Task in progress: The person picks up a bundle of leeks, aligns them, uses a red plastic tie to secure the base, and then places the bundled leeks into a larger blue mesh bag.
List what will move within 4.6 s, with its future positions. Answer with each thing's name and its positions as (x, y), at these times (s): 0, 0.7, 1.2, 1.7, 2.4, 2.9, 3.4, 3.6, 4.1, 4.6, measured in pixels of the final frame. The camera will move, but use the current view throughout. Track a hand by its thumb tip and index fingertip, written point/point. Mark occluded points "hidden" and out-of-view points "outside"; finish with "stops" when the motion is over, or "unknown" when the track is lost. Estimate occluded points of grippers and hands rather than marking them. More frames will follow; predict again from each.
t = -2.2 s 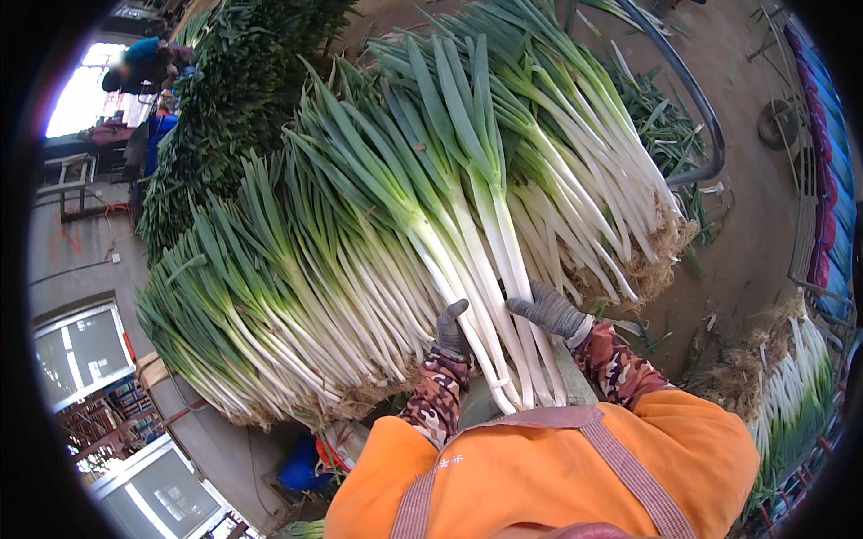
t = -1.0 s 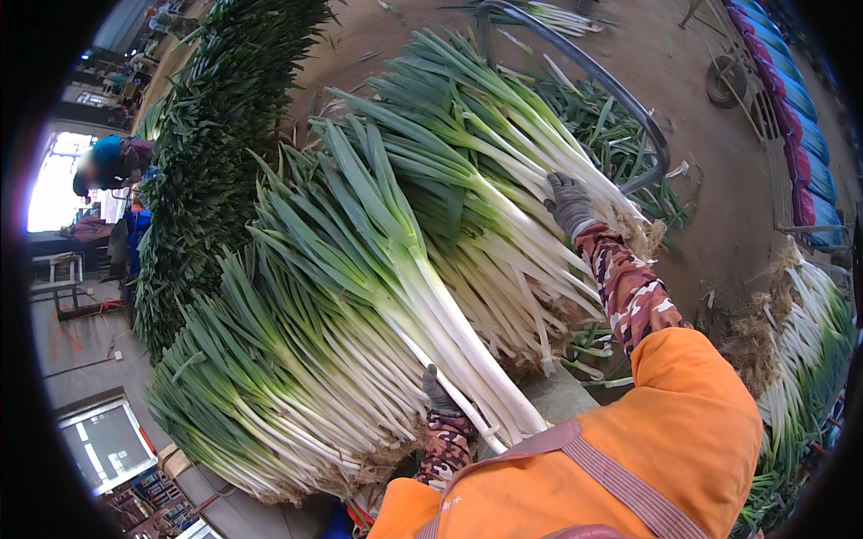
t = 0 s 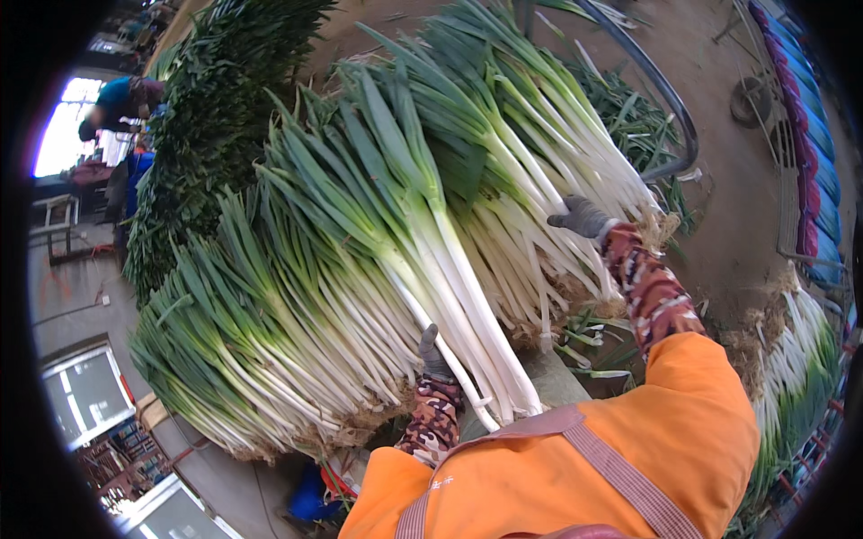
bundle of leeks: (425, 243) (435, 249) (398, 326) (388, 426) outside outside outside outside outside outside
single leek: (519, 155) (480, 216) hidden hidden hidden hidden hidden hidden hidden hidden
left hand: (434, 326)/(451, 310) (455, 321)/(459, 311) (440, 400)/(442, 385) (429, 448)/(432, 430) outside outside outside outside outside outside
right hand: (549, 220)/(560, 209) (472, 320)/(477, 305) (444, 413)/(441, 396) (441, 459)/(442, 450) outside outside outside/(356, 533) outside/(355, 533) outside/(356, 532) outside/(337, 538)

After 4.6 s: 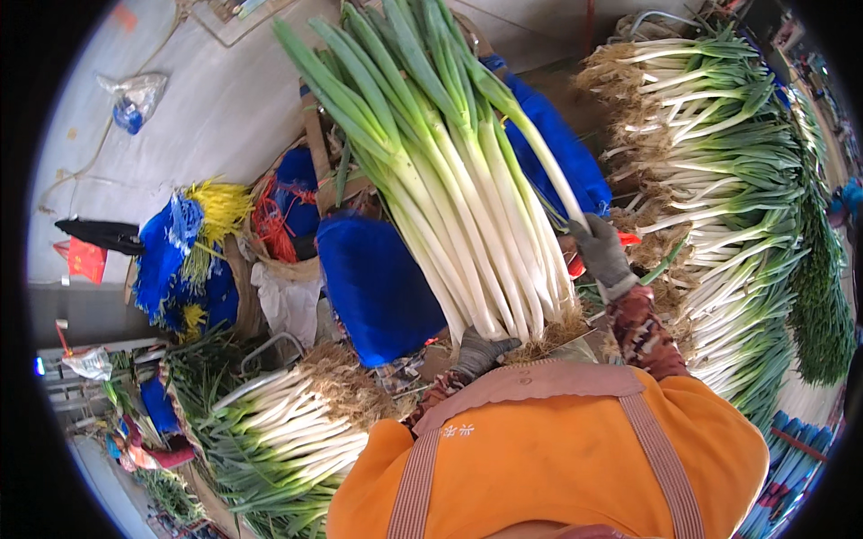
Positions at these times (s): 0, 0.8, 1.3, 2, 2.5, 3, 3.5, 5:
bundle of leeks: (452, 182) (462, 183) (454, 187) (441, 181) (434, 157) (434, 143) (431, 136) (440, 134)
left hand: (518, 337)/(505, 326) (472, 305)/(483, 306) (490, 323)/(494, 328) (450, 257)/(417, 233) (453, 207)/(440, 170) (445, 147)/(420, 110) (454, 147)/(417, 112) (467, 113)/(449, 81)
right hand: (570, 223)/(569, 224) (731, 326)/(735, 324) (498, 336)/(487, 312) (490, 253)/(487, 214) (462, 228)/(457, 194) (439, 106)/(418, 82) (402, 64)/(405, 58) (446, 57)/(451, 48)

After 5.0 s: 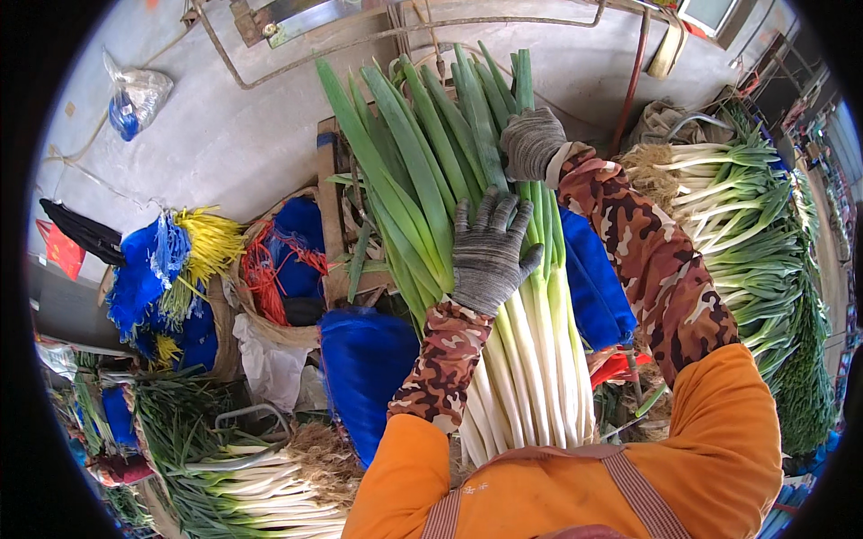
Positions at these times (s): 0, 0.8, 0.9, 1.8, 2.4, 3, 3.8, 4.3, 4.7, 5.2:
bundle of leeks: (499, 263) (484, 294) (495, 303) (475, 279) (471, 286) (496, 315) (506, 325) (501, 332) stops
red plastic bag: hidden hidden hidden hidden hidden hidden hidden hidden (616, 352) (624, 395)
loose green leek leaf: (650, 400) (650, 400) (650, 400) (650, 400) (650, 400) (650, 400) (650, 400) (613, 432) hidden hidden
left hand: (538, 248)/(527, 205) (560, 374)/(565, 340) (562, 444)/(573, 416) (546, 370)/(554, 335) (560, 394)/(558, 354) (558, 466)/(572, 445) (576, 473)/(573, 457) (590, 488)/(582, 480) (578, 496)/(568, 491) (580, 496)/(571, 491)
right hand: (518, 163)/(524, 152) (663, 435)/(666, 426) (643, 464)/(645, 457) (527, 374)/(545, 334) (542, 400)/(540, 374) (615, 404)/(607, 408) (586, 422)/(582, 425) (616, 437)/(612, 429) (628, 356)/(628, 345) (629, 426)/(629, 423)

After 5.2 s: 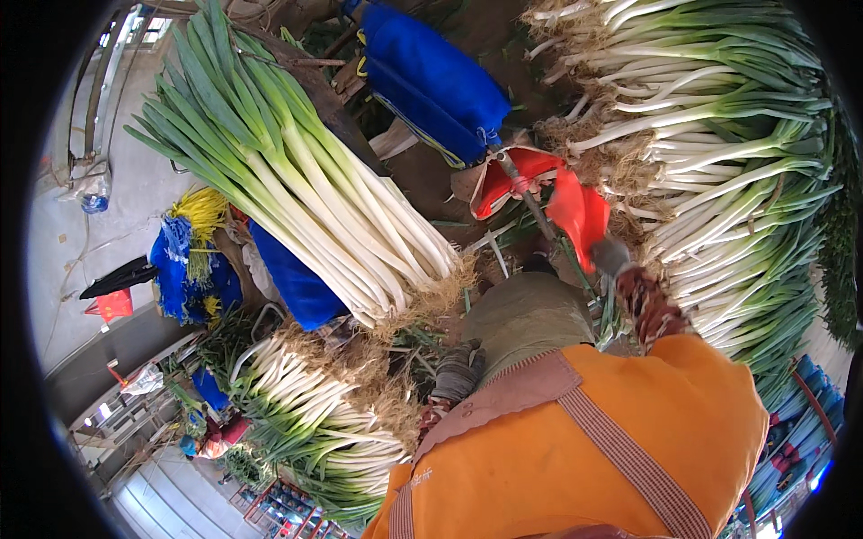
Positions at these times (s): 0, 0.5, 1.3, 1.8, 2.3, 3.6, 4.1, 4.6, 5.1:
red plastic bag: (577, 216) (528, 310) (537, 383) (465, 343) (371, 250) (420, 318) (420, 298) (441, 308) (412, 303)
left hand: (483, 350)/(480, 342) (514, 311)/(513, 299) (469, 352)/(478, 337) (422, 381)/(421, 376) (382, 263)/(381, 267) (378, 306)/(383, 301) (376, 295)/(383, 296) (394, 264)/(393, 266) (375, 287)/(379, 288)
right hand: (591, 258)/(594, 254) (511, 329)/(525, 316) (607, 367)/(608, 354) (548, 326)/(546, 322) (478, 210)/(484, 204) (475, 257)/(472, 255) (475, 221)/(470, 224) (533, 221)/(534, 214) (464, 238)/(462, 224)

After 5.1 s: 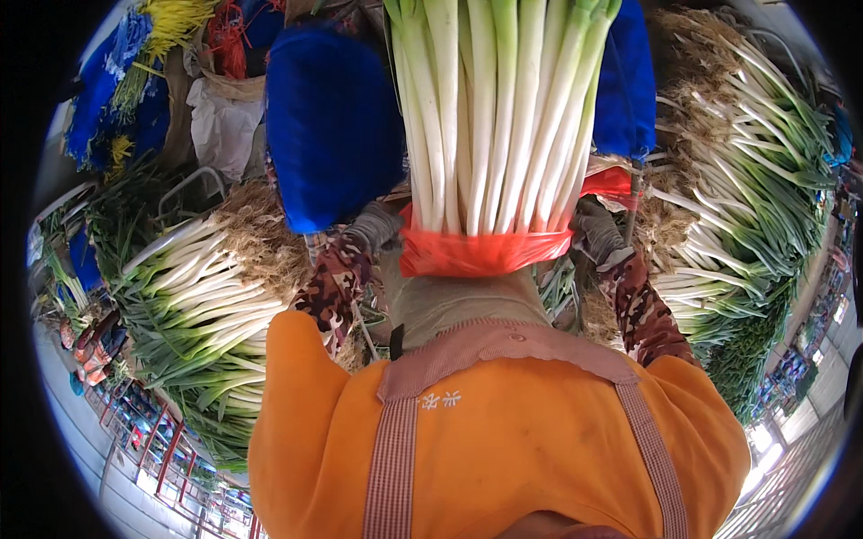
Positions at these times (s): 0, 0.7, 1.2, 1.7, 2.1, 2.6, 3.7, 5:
red plastic bag: (483, 251) (478, 237) (504, 252) stops
blue mesh bag: hidden hidden (275, 160) (279, 175) (409, 295) (544, 374) (578, 502) (642, 474)
left hand: (400, 202)/(401, 204) (396, 177)/(396, 169) (372, 192)/(384, 184) (295, 234)/(294, 225) (380, 246)/(363, 217) (512, 354)/(513, 348) (450, 517)/(491, 502) outside/(698, 524)
right hand: (573, 215)/(566, 198) (524, 222)/(530, 210) (350, 172)/(352, 154) (321, 176)/(332, 168) (450, 348)/(459, 344) (547, 381)/(555, 376) (639, 494)/(642, 483) (700, 468)/(693, 452)

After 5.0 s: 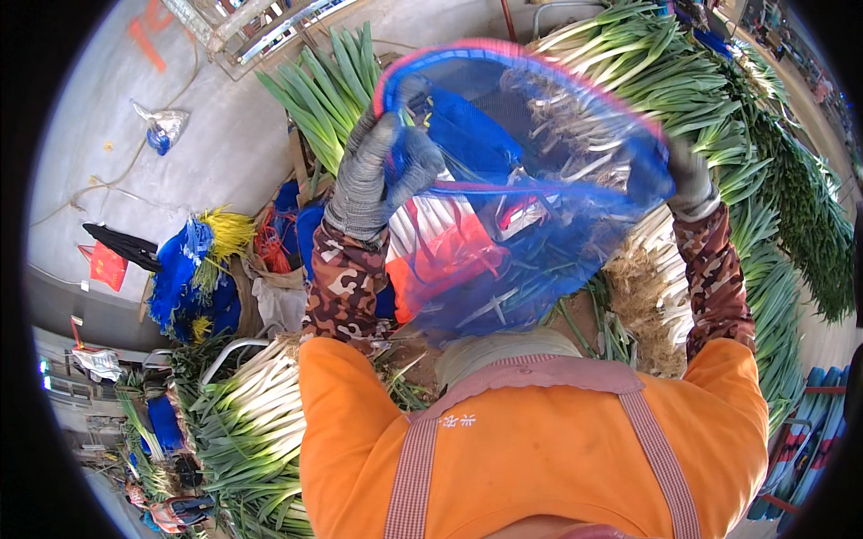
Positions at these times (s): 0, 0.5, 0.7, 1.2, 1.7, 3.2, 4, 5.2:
red plastic bag: (445, 269) (445, 269) (445, 269) (445, 269) (445, 269) (445, 269) (445, 269) (426, 252)
blue mesh bag: (519, 202) (546, 231) (542, 267) (633, 266) (568, 366) (441, 267) (442, 260) (423, 237)
left hand: (386, 121)/(419, 95) (457, 248)/(478, 227) (444, 272)/(465, 237) (481, 324)/(493, 327) (372, 435)/(374, 422) (397, 299)/(394, 288) (388, 275)/(383, 271) (364, 246)/(364, 246)
right hand: (656, 167)/(625, 174) (670, 160)/(649, 177) (629, 271)/(612, 229) (720, 212)/(696, 214) (755, 267)/(734, 240) (477, 206)/(475, 204) (487, 210)/(483, 205) (472, 196)/(464, 191)

